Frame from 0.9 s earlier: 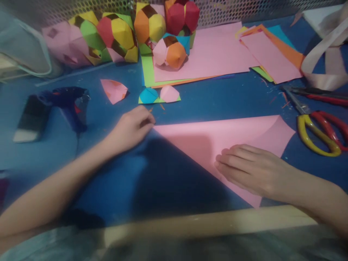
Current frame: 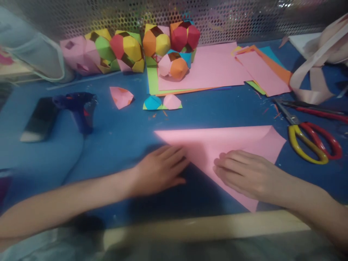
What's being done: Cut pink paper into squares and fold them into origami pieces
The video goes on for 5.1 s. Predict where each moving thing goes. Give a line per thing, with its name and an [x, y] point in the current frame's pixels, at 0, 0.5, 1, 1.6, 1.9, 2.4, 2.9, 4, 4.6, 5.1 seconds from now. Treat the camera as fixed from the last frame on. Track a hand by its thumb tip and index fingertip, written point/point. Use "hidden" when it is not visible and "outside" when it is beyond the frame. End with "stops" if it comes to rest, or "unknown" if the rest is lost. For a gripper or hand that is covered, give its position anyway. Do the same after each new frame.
pink paper sheet: [226, 151] [223, 152] [222, 152] [225, 151] [224, 152] [221, 152] [221, 150] [221, 149] [223, 150] [231, 167]
left hand: [186, 182]/[188, 162] [186, 174]/[186, 158] [193, 166]/[186, 157] [193, 157]/[183, 145] [197, 159]/[184, 143] [198, 160]/[182, 145] [201, 162]/[181, 148] [199, 160]/[181, 148] [199, 161]/[184, 159] [197, 161]/[184, 155]
right hand: [225, 173]/[215, 171] [224, 175]/[215, 174] [223, 175]/[212, 172] [224, 176]/[214, 171] [228, 176]/[216, 173] [227, 177]/[216, 172] [220, 179]/[216, 172] [221, 180]/[217, 177] [217, 173]/[212, 172] [188, 143]/[177, 142]

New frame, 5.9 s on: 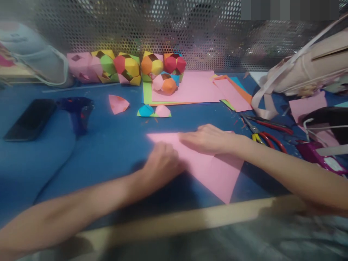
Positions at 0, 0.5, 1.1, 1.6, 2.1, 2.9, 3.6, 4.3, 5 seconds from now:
pink paper sheet: [209, 163] [206, 156] [215, 162] [202, 156] [208, 155] [233, 165] [204, 143] [200, 128] [205, 125]
left hand: [181, 161]/[171, 162] [185, 163]/[173, 160] [188, 161]/[183, 141] [175, 149]/[171, 133] [191, 127]/[192, 131] [200, 104]/[204, 107] [170, 153]/[179, 153] [165, 129]/[161, 132] [161, 126]/[158, 127]
right hand: [191, 141]/[181, 141] [235, 139]/[221, 132] [189, 152]/[186, 133] [210, 140]/[208, 129] [237, 126]/[231, 125] [256, 114]/[244, 112] [231, 141]/[219, 139] [228, 135]/[225, 139] [234, 130]/[234, 131]

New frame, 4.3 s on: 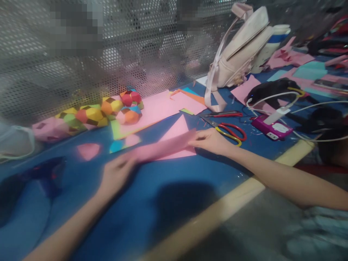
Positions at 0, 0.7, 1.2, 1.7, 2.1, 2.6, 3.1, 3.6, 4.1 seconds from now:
right hand: [188, 143]/[190, 146] [187, 138]/[189, 138] [193, 133]/[195, 139] [193, 132]/[198, 140] [193, 132]/[197, 138] [186, 148]/[190, 150] [187, 146]/[186, 138] [189, 150]/[185, 140] [189, 151]/[189, 146]

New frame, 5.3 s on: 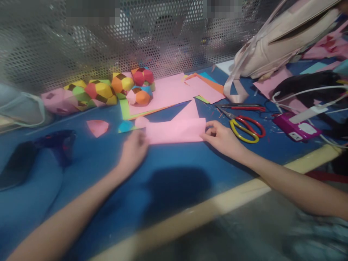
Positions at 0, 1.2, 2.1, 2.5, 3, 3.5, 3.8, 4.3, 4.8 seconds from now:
pink paper sheet: [178, 128] [177, 130] [179, 129] [177, 129] [177, 129] [178, 128] [178, 127] [185, 122] [187, 123]
left hand: [147, 140]/[146, 138] [148, 141]/[150, 144] [157, 144]/[175, 144] [152, 143]/[165, 142] [132, 149]/[141, 148] [167, 152]/[171, 148] [168, 148]/[168, 149] [172, 134]/[172, 126] [166, 132]/[171, 121]
right hand: [201, 135]/[204, 131] [202, 135]/[200, 137] [194, 139]/[174, 142] [200, 138]/[184, 140] [221, 143]/[209, 141] [180, 156]/[175, 146] [186, 157]/[181, 148] [203, 119]/[194, 117] [199, 115]/[197, 121]

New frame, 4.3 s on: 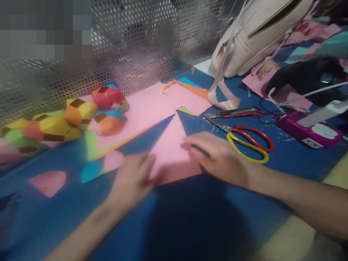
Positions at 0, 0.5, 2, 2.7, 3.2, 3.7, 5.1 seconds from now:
pink paper sheet: [171, 154] [174, 156] [163, 161] [170, 161] [168, 165] [153, 165] [158, 162]
red and black utility knife: [236, 113] [236, 113] [236, 113] [231, 115] [231, 114] [204, 143] [213, 159]
left hand: [157, 171]/[156, 159] [149, 170]/[151, 156] [152, 196]/[158, 192] [162, 193]/[156, 170] [161, 197]/[154, 177] [147, 195]/[140, 176] [156, 193]/[161, 178]
right hand: [193, 149]/[181, 146] [187, 146]/[186, 152] [192, 182]/[190, 190] [237, 118]/[231, 115] [239, 123]/[239, 115] [208, 150]/[204, 147] [224, 163]/[212, 158]

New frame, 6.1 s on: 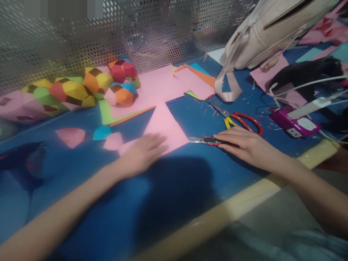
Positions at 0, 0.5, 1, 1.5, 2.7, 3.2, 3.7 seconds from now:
red and black utility knife: [211, 141] [211, 145] [210, 149] [206, 152] [197, 159] [191, 162] [188, 165]
right hand: [221, 146]/[210, 140] [220, 151]/[212, 144] [218, 155]/[212, 147] [215, 160]/[208, 151] [208, 168]/[199, 160] [204, 172]/[194, 164] [199, 175]/[191, 167]

